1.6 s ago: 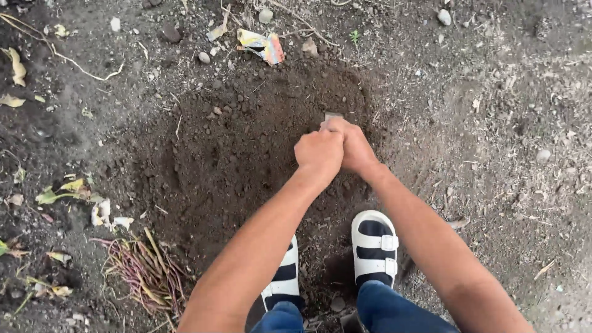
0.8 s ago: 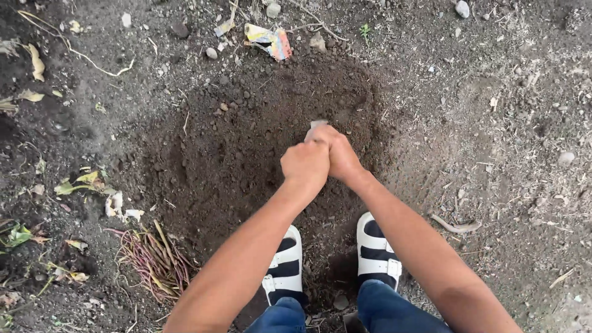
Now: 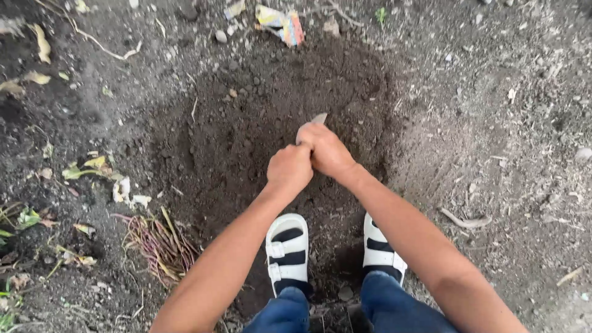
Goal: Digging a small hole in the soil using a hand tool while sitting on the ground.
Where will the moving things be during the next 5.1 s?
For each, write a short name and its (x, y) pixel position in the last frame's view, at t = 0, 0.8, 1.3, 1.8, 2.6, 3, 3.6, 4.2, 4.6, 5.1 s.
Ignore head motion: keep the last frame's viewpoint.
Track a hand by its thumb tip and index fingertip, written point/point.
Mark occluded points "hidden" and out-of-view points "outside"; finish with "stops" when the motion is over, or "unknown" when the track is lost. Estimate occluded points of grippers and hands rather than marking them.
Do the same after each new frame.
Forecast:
metal-bladed digging knife: (313, 125) (327, 123) (345, 126) (351, 129) (348, 126) (356, 145) (358, 150) (364, 152) (364, 150) (356, 155)
left hand: (304, 160)/(303, 157) (314, 160)/(316, 157) (343, 163)/(340, 160) (346, 156)/(345, 160) (342, 168)/(337, 165) (344, 180)/(336, 179) (353, 185)/(345, 183) (352, 189)/(344, 188) (336, 199)/(333, 189) (338, 200)/(334, 191)
right hand: (304, 150)/(303, 146) (316, 147)/(313, 145) (332, 149)/(335, 142) (336, 147)/(338, 139) (326, 147)/(332, 150) (326, 168)/(331, 163) (332, 173)/(336, 166) (333, 176)/(338, 170) (321, 182)/(330, 177) (325, 187)/(328, 179)

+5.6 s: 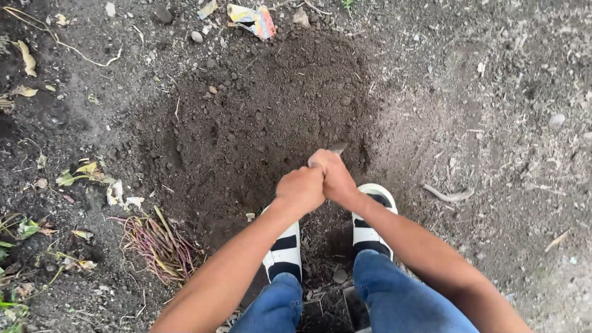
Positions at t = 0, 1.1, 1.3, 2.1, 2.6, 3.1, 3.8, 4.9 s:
metal-bladed digging knife: (334, 151) (306, 174) (300, 173) (297, 176) (289, 175) (297, 179) (300, 185) (291, 157)
left hand: (317, 188)/(313, 182) (306, 209)/(304, 207) (285, 217)/(285, 213) (278, 217)/(278, 211) (298, 211)/(294, 212) (268, 215)/(269, 216) (271, 222)/(266, 220) (282, 194)/(282, 192)
right hand: (310, 176)/(314, 172) (296, 202)/(293, 188) (287, 210)/(288, 202) (271, 205)/(281, 200) (274, 208)/(277, 200) (263, 203)/(267, 198) (264, 207)/(270, 207) (276, 183)/(282, 182)

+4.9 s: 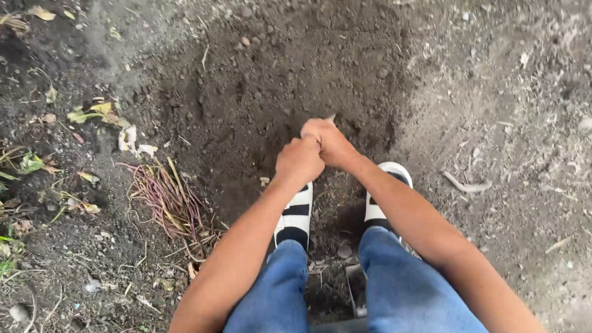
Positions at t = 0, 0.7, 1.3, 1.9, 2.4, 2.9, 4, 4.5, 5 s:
metal-bladed digging knife: (328, 121) (327, 128) (312, 107) (310, 68) (309, 85) (306, 54) (306, 63) (290, 58) (281, 50)
left hand: (315, 156)/(313, 155) (290, 160)/(292, 163) (286, 125)/(286, 135) (293, 92)/(292, 102) (284, 108)/(290, 115) (282, 81)/(287, 89) (280, 93)/(281, 104) (284, 67)/(286, 83) (267, 74)/(264, 60)
right hand: (306, 147)/(315, 146) (300, 166)/(285, 146) (283, 133)/(283, 124) (276, 97)/(273, 80) (289, 118)/(285, 107) (279, 81)/(281, 78) (274, 94)/(274, 92) (289, 87)/(285, 97) (262, 78)/(252, 84)

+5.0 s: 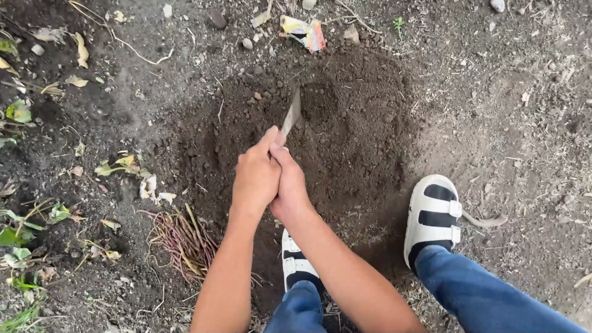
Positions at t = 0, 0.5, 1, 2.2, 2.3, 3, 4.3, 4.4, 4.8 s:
metal-bladed digging knife: (290, 120) (291, 146) (297, 157) (301, 152) (298, 155) (310, 166) (340, 163) (339, 161) (338, 180)
left hand: (278, 148)/(274, 132) (289, 155)/(284, 138) (300, 170)/(295, 152) (307, 161)/(302, 146) (304, 170)/(300, 155) (307, 183)/(299, 170) (327, 197)/(328, 184) (326, 199)/(328, 182) (327, 207)/(327, 207)
right hand: (272, 144)/(263, 148) (276, 157)/(275, 162) (292, 166)/(284, 163) (293, 157)/(283, 161) (287, 162)/(281, 169) (290, 166)/(286, 176) (338, 164)/(335, 155) (335, 166)/(333, 153) (339, 178)/(337, 173)

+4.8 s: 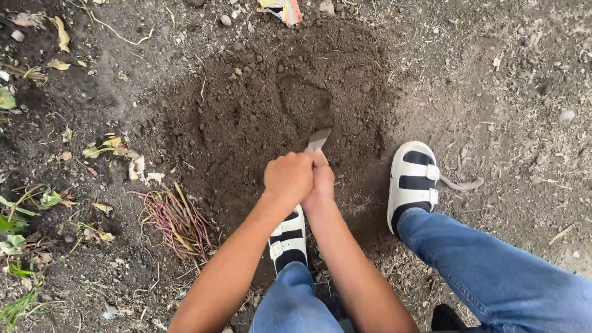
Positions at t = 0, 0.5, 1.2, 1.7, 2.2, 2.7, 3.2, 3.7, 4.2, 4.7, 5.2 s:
metal-bladed digging knife: (315, 142) (315, 127) (309, 140) (296, 160) (286, 176) (295, 179) (279, 175) (269, 178) (270, 182) (296, 164) (297, 161)
left hand: (304, 166)/(305, 167) (305, 157)/(307, 138) (294, 167)/(297, 151) (282, 185)/(288, 173) (262, 204)/(277, 189) (285, 201)/(293, 196) (272, 196)/(276, 187) (252, 220)/(261, 201) (256, 218)/(264, 202) (279, 191)/(285, 186) (279, 189)/(288, 181)
right hand: (317, 141)/(317, 139) (305, 134)/(314, 132) (295, 147)/(305, 148) (286, 167)/(291, 165) (263, 183)/(280, 181) (272, 183)/(290, 176) (263, 186)/(280, 175) (254, 194)/(273, 184) (258, 194)/(275, 186) (285, 171)/(284, 172) (285, 168)/(298, 168)

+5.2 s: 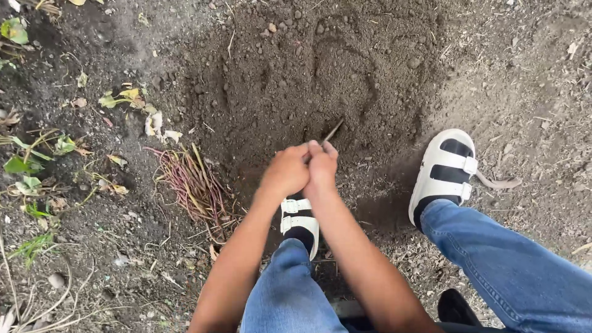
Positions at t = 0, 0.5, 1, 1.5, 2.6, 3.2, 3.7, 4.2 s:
metal-bladed digging knife: (328, 136) (285, 137) (288, 138) (284, 127) (279, 95) (282, 90) (286, 91) (281, 76)
left hand: (308, 165)/(318, 158) (268, 179)/(276, 163) (274, 173)/(282, 157) (280, 158)/(283, 149) (269, 119)/(269, 110) (269, 126)/(269, 106) (271, 120)/(274, 98) (276, 108)/(274, 90)
right hand: (313, 142)/(325, 143) (266, 151)/(284, 144) (271, 148)/(290, 138) (271, 132)/(287, 129) (273, 106)/(289, 96) (277, 107)/(291, 97) (277, 102)/(293, 92) (283, 90)/(292, 79)

